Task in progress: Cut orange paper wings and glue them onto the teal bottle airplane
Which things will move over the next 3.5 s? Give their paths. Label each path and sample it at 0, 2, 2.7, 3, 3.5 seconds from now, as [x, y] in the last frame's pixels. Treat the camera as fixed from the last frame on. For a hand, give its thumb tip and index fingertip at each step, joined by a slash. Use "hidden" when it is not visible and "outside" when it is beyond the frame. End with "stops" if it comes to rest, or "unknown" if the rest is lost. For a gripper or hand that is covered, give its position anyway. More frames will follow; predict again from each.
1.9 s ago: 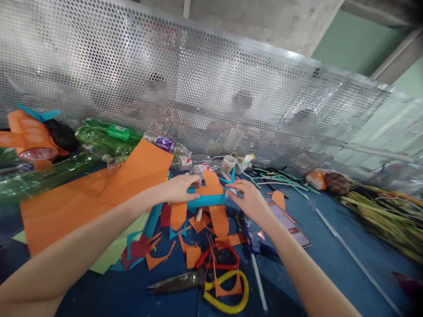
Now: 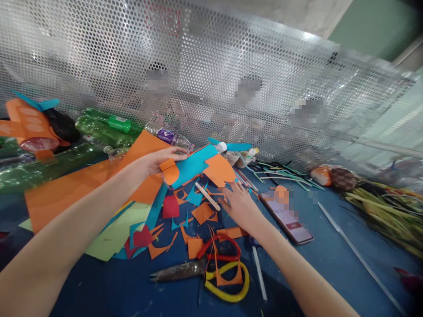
U-shaped orange paper offcut: [228, 278] [224, 269] hidden hidden hidden
right hand: [219, 200]/[216, 193] [225, 242]/[218, 235] [227, 241]/[224, 224] [223, 286]/[209, 240] [226, 281]/[209, 246]

